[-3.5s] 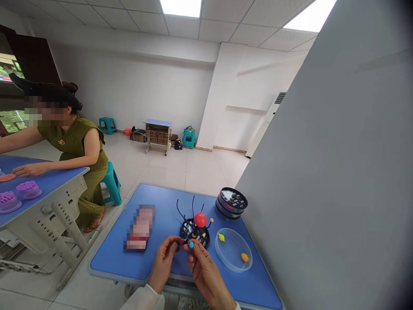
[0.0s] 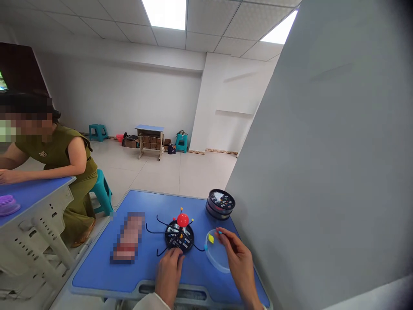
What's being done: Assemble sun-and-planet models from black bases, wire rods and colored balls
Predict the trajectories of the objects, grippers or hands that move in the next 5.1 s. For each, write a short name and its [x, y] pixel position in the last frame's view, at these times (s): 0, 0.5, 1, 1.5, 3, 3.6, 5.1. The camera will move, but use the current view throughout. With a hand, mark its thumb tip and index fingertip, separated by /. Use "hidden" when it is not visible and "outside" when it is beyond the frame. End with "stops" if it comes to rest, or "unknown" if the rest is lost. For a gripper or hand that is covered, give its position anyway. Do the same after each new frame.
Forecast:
light blue planet ball: [206, 246] hidden hidden hidden [206, 234] stops
tiny blue planet ball: [220, 232] [185, 240] [180, 236] hidden [184, 237] stops
yellow ringed planet: [211, 239] [211, 239] [211, 239] [211, 239] [210, 259] [196, 248] [181, 255]
left hand: [180, 251]/[183, 254] [177, 238]/[182, 241] [178, 239]/[182, 244] [179, 239]/[183, 245] [160, 258]/[165, 255] [173, 264]/[180, 264] [178, 261]/[181, 271]
right hand: [219, 234]/[215, 229] [186, 239]/[184, 237] [180, 236]/[178, 234] [178, 239]/[172, 240] [213, 258]/[208, 249] [199, 244]/[195, 242] [183, 254]/[177, 251]

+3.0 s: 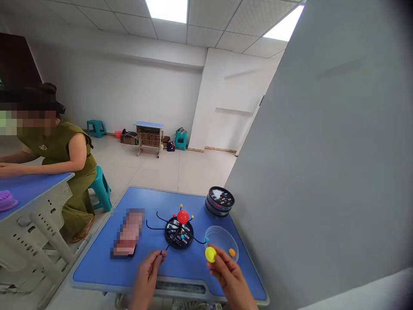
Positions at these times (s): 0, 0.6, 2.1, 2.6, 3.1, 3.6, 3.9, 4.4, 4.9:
black model base with red sun and wire arms: [180, 230] [178, 229] [177, 227] [178, 227] [179, 227] [178, 226] [175, 222] stops
light blue planet ball: [207, 240] [207, 240] [207, 240] [207, 240] [207, 240] [207, 240] [208, 215] hidden hidden
tiny blue planet ball: [183, 237] [183, 237] [183, 237] [183, 237] [183, 237] [183, 237] [186, 225] hidden hidden
yellow ringed planet: [210, 254] [195, 244] [182, 250] [178, 256] [179, 254] [178, 252] [187, 243] [205, 225] [205, 224]
light blue planet ball: hidden hidden hidden hidden hidden hidden [215, 239] [210, 251] [178, 245]
left hand: [160, 253]/[165, 250] [173, 259]/[180, 259] [178, 256]/[182, 265] [178, 260]/[183, 262] [177, 261]/[182, 256] [166, 240]/[176, 240] [168, 235]/[175, 235] [178, 245]/[186, 234] [167, 254]/[170, 249]
right hand: [213, 254]/[208, 245] [199, 239]/[195, 238] [184, 249]/[178, 246] [178, 258]/[173, 248] [191, 255]/[189, 239] [216, 253]/[212, 253] [216, 241]/[212, 236] [216, 255]/[211, 245] [180, 245]/[177, 242]

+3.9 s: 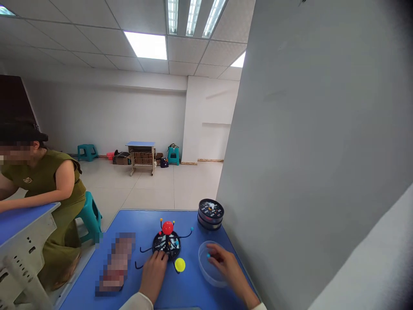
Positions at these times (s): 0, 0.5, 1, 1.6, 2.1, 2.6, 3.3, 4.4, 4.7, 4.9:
black model base with red sun and wire arms: [166, 243] [167, 241] [165, 239] [163, 241] [163, 240] [164, 240] [166, 240] [160, 252] stops
light blue planet ball: [192, 229] hidden hidden hidden hidden hidden hidden [150, 219] stops
tiny blue planet ball: [176, 244] hidden hidden hidden hidden hidden hidden [167, 227] stops
yellow ringed planet: [180, 265] [196, 242] [195, 240] [195, 240] [195, 240] [195, 240] [195, 240] [180, 215] stops
light blue planet ball: [208, 256] [202, 270] [170, 269] [167, 272] [166, 276] [167, 276] [168, 275] [198, 253] stops
orange planet ball: [226, 268] [226, 268] [226, 268] [226, 268] [226, 268] [226, 268] hidden [206, 270] [196, 269] [190, 268]
left hand: [160, 259]/[168, 258] [170, 269]/[179, 255] [157, 279]/[161, 274] [163, 274]/[169, 283] [162, 273]/[167, 286] [161, 274]/[166, 286] [157, 262]/[158, 247] [165, 265]/[166, 263] [183, 270]/[187, 263] [184, 271]/[188, 271]
right hand: [207, 257]/[204, 252] [204, 271]/[201, 262] [169, 266]/[168, 265] [164, 269]/[163, 268] [161, 273]/[159, 274] [161, 274]/[155, 279] [227, 262]/[220, 258] [208, 270]/[205, 261] [197, 270]/[195, 262] [192, 268]/[191, 259]

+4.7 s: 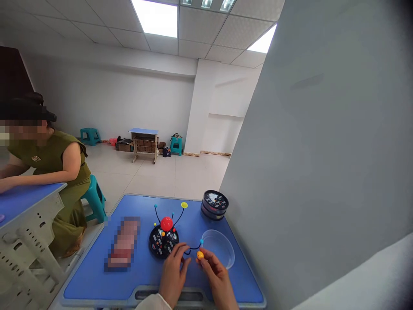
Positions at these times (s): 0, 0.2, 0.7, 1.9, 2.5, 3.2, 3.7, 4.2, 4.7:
black model base with red sun and wire arms: [165, 239] [164, 239] [163, 238] [164, 237] [164, 235] [161, 216] [158, 210] [159, 209] [172, 219]
light blue planet ball: [156, 206] [156, 206] [156, 206] [156, 206] [158, 203] [149, 195] [143, 192] [142, 193] [157, 193]
yellow ringed planet: [184, 205] [184, 205] [184, 205] [184, 205] [186, 206] [174, 189] [166, 183] [165, 183] [180, 185]
light blue planet ball: [201, 241] [201, 241] [201, 241] [201, 241] [200, 243] [190, 209] [184, 199] [185, 196] [204, 208]
orange planet ball: [200, 255] [194, 254] [186, 255] [183, 259] [179, 258] [179, 223] [178, 211] [180, 206] [198, 222]
clear round plastic tub: [217, 250] [217, 250] [217, 250] [217, 250] [217, 250] [220, 251] [210, 246] [200, 241] [175, 234]
left hand: [187, 254]/[191, 248] [188, 256]/[191, 256] [185, 258]/[191, 262] [183, 258]/[189, 262] [157, 254]/[165, 248] [157, 227]/[158, 225] [160, 228]/[163, 220] [156, 220]/[160, 215] [165, 228]/[170, 219]
right hand: [202, 257]/[199, 248] [197, 255]/[195, 246] [187, 256]/[185, 249] [184, 262]/[178, 255] [212, 269]/[207, 259] [220, 263]/[219, 258] unknown

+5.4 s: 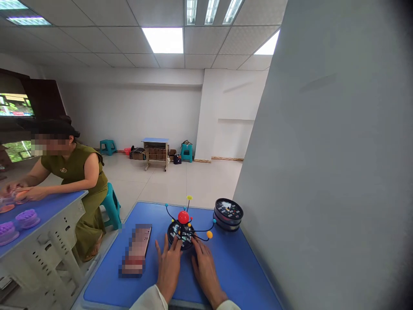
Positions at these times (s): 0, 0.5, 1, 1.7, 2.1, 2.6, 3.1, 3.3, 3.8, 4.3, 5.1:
black model base with red sun and wire arms: [181, 232] [181, 227] [166, 214] [159, 210] [154, 209] stops
light blue planet ball: [166, 205] [166, 203] [161, 190] [150, 189] [145, 188] stops
yellow ringed planet: [190, 197] [190, 196] [173, 186] [160, 183] [155, 182] stops
light blue planet ball: [214, 221] [212, 217] [192, 201] [181, 192] [175, 190] stops
orange planet ball: [210, 234] [208, 229] [189, 209] [180, 199] [175, 197] stops
clear round plastic tub: [182, 243] [181, 237] [166, 222] [159, 218] [154, 218] stops
black round printed base: [228, 210] [228, 210] [228, 210] [228, 210] [228, 210] [210, 244] [215, 259] [214, 260] [216, 258] [203, 251] [188, 262]
clear round tub of colorful parts: hidden hidden hidden [226, 218] [225, 219] [208, 255] [211, 261] [212, 263] [215, 270] [220, 269] [226, 265]
left hand: [177, 249]/[183, 239] [176, 243]/[182, 235] [165, 226]/[167, 217] [173, 228]/[167, 214] [168, 224]/[163, 212] [187, 262]/[181, 227] [213, 287]/[196, 242] [214, 284]/[195, 239] [209, 283]/[196, 240] [199, 263]/[200, 256] [180, 278]/[188, 273]
right hand: [197, 255]/[189, 237] [195, 253]/[191, 234] [194, 256]/[191, 242] [228, 219]/[236, 211] [230, 216]/[233, 215] [218, 262]/[219, 253] [218, 276]/[222, 274] [218, 278]/[221, 275] [223, 275]/[227, 275] [223, 281]/[227, 258] [241, 260]/[233, 259]

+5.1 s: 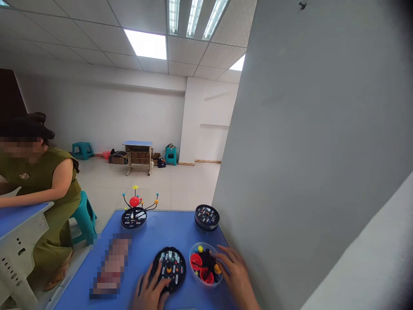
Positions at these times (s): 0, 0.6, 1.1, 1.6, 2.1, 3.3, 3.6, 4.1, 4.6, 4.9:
short straight black post: hidden hidden [172, 255] [170, 259] [171, 261] [198, 275] [185, 274] [179, 282] [181, 283] [180, 287]
curved black wire rod: hidden hidden hidden hidden hidden hidden hidden [219, 256] [222, 262] [219, 279]
left hand: [161, 287]/[169, 280] [162, 286]/[170, 274] [161, 287]/[172, 273] [162, 289]/[171, 275] [161, 287]/[169, 275] [197, 279]/[197, 272] [186, 276]/[187, 269] [174, 272]/[177, 273] [183, 279]/[175, 270] [183, 280]/[176, 281]
right hand: [219, 258]/[212, 258] [213, 243]/[209, 246] [170, 258]/[168, 261] [174, 262]/[170, 263] [173, 264]/[170, 263] [208, 262]/[203, 265] [219, 257]/[213, 258] [215, 253]/[212, 257] [216, 262]/[213, 264] [206, 281]/[207, 278]

